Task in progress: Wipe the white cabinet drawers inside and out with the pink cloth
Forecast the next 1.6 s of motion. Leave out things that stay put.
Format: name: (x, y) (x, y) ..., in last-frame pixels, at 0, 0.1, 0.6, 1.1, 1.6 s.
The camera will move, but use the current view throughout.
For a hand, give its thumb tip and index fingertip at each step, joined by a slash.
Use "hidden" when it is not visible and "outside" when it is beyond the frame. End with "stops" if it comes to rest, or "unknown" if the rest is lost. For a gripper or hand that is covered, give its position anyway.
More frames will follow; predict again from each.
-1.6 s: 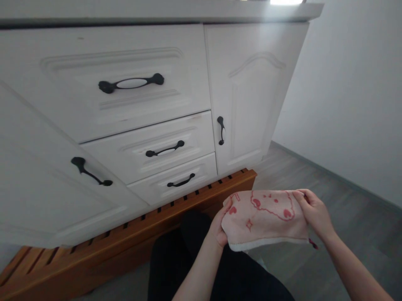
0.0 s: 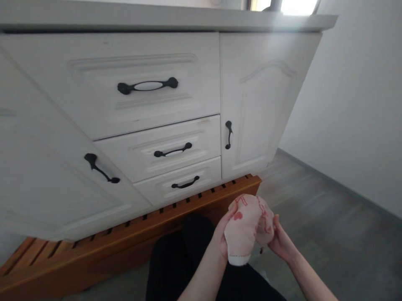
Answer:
pink patterned cloth: (247, 227) (244, 222) (258, 223) (261, 217) (264, 213)
left hand: (237, 203)/(244, 201) (232, 202)/(239, 203) (243, 208)/(241, 203) (258, 235)/(258, 222) (249, 225)/(240, 218)

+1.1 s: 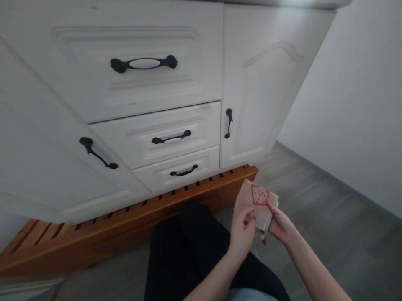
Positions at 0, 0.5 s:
left hand: (253, 219)/(254, 207) (245, 210)/(237, 205)

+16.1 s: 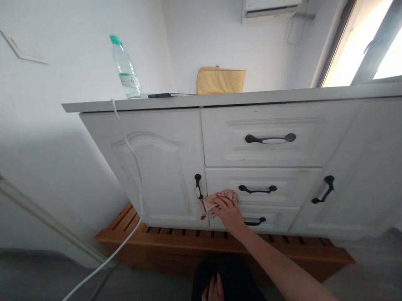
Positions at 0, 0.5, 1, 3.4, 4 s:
pink patterned cloth: (217, 201) (218, 174) (288, 182) outside (364, 264)
white drawer with black handle: (251, 221) (251, 221) (251, 221) (254, 226) (266, 264)
right hand: (216, 209)/(213, 208) (215, 191)/(211, 189) (286, 187)/(284, 191) outside/(335, 290) (370, 286)/(366, 264)

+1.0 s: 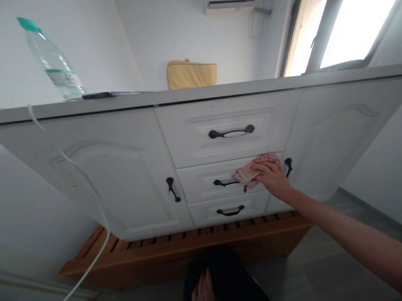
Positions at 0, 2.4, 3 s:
pink patterned cloth: (256, 170) (301, 265) (314, 228)
white drawer with black handle: (230, 210) (232, 217) (243, 249)
left hand: (207, 299)/(207, 270) (235, 224)/(235, 217) (242, 275)/(245, 252)
right hand: (256, 175)/(254, 179) (305, 260)/(301, 252) (319, 245)/(316, 228)

